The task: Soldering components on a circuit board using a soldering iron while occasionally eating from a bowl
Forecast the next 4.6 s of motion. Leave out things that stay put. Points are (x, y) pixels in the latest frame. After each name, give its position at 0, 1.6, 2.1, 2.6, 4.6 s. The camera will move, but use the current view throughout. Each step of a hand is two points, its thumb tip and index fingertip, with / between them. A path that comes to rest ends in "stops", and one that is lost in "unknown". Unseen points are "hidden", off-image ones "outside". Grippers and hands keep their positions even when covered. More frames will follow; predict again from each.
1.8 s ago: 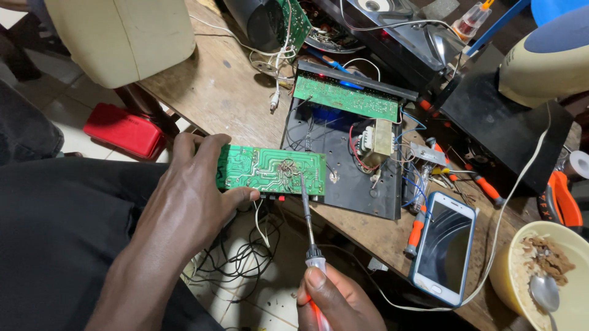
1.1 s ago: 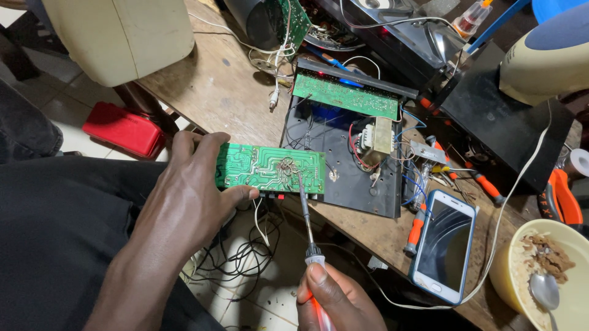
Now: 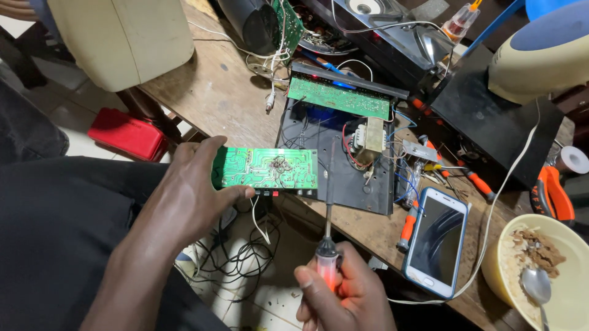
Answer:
soldering iron with red-lit handle: (327, 246) hidden (518, 240) (480, 225) (430, 224)

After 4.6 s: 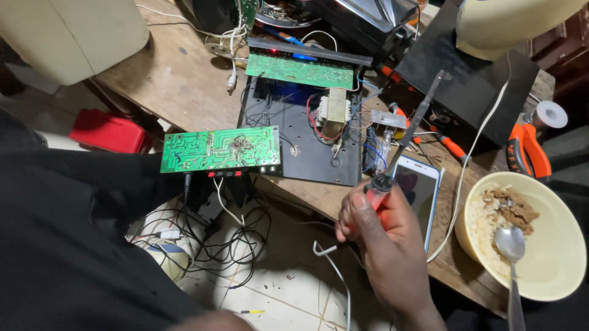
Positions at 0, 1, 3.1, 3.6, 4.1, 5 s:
soldering iron with red-lit handle: (382, 183) (334, 198) (317, 221) (283, 229) (294, 227) (312, 232)
metal spoon: (513, 270) (521, 275) outside outside outside outside
right hand: (356, 198)/(350, 198) outside/(556, 294) outside unknown

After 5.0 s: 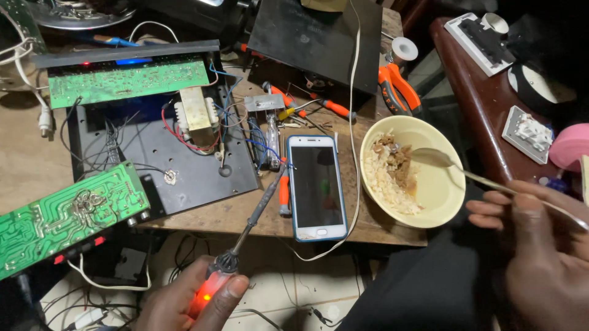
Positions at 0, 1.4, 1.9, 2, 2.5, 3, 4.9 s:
soldering iron with red-lit handle: (226, 263) (228, 261) (210, 268) (211, 269) (222, 253) (253, 272) (250, 241)
metal spoon: (474, 176) hidden hidden hidden (441, 190) (420, 205) (420, 205)
left hand: (241, 278)/(230, 288) (239, 278)/(228, 296) (227, 284)/(220, 281) (227, 282)/(216, 282) (214, 284)/(222, 271) (249, 313)/(256, 281) outside

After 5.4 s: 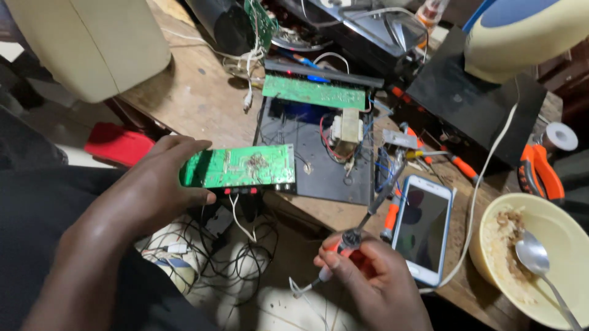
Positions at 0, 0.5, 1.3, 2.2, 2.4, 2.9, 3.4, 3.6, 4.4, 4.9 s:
soldering iron with red-lit handle: (352, 238) (349, 238) (345, 238) (347, 234) (345, 231) (342, 238) (331, 242) (331, 244) (333, 241) (320, 162)
green circuit board with red terminals: (237, 167) (236, 167) (237, 159) (237, 156) (235, 155) (236, 160) (236, 160) (236, 163) (236, 163) (238, 158)
left hand: (212, 201)/(208, 143) (210, 189)/(189, 132) (184, 160)/(195, 152) (187, 153)/(201, 152) (202, 152)/(192, 142) (211, 166)/(202, 147) (199, 177)/(170, 152) (200, 189)/(163, 159) (189, 177)/(176, 174) (200, 173)/(199, 177)
right hand: (330, 258)/(324, 250) (328, 252)/(324, 248) (325, 253)/(321, 248) (325, 253)/(321, 248) (326, 250)/(321, 247) (321, 254)/(318, 249) (313, 256)/(311, 254) (313, 258)/(310, 255) (313, 250)/(307, 251) (295, 175)/(299, 177)

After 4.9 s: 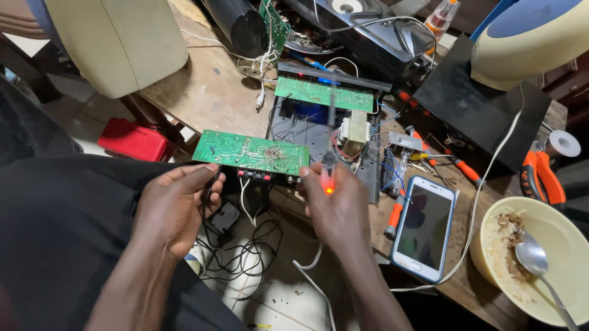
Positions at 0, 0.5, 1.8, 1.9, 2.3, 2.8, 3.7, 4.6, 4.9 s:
soldering iron with red-lit handle: (329, 160) (332, 155) (328, 154) (330, 153) (335, 157) (340, 190) (343, 205) (344, 222) (343, 223)
green circuit board with red terminals: (251, 154) (253, 153) (257, 146) (257, 143) (258, 152) (259, 155) (264, 152) (263, 158) (262, 161)
left hand: (215, 167)/(214, 170) (212, 171)/(215, 174) (216, 163)/(214, 186) (215, 161)/(217, 180) (208, 174)/(209, 166) (223, 111)/(216, 122) (254, 177)/(264, 129) (252, 173)/(254, 140) (251, 173)/(252, 141)
right hand: (305, 171)/(309, 174) (297, 170)/(305, 171) (300, 171)/(307, 173) (300, 170)/(307, 173) (308, 170)/(309, 176) (318, 207)/(316, 201) (320, 211)/(319, 208) (337, 235)/(348, 251) (336, 235)/(355, 251)

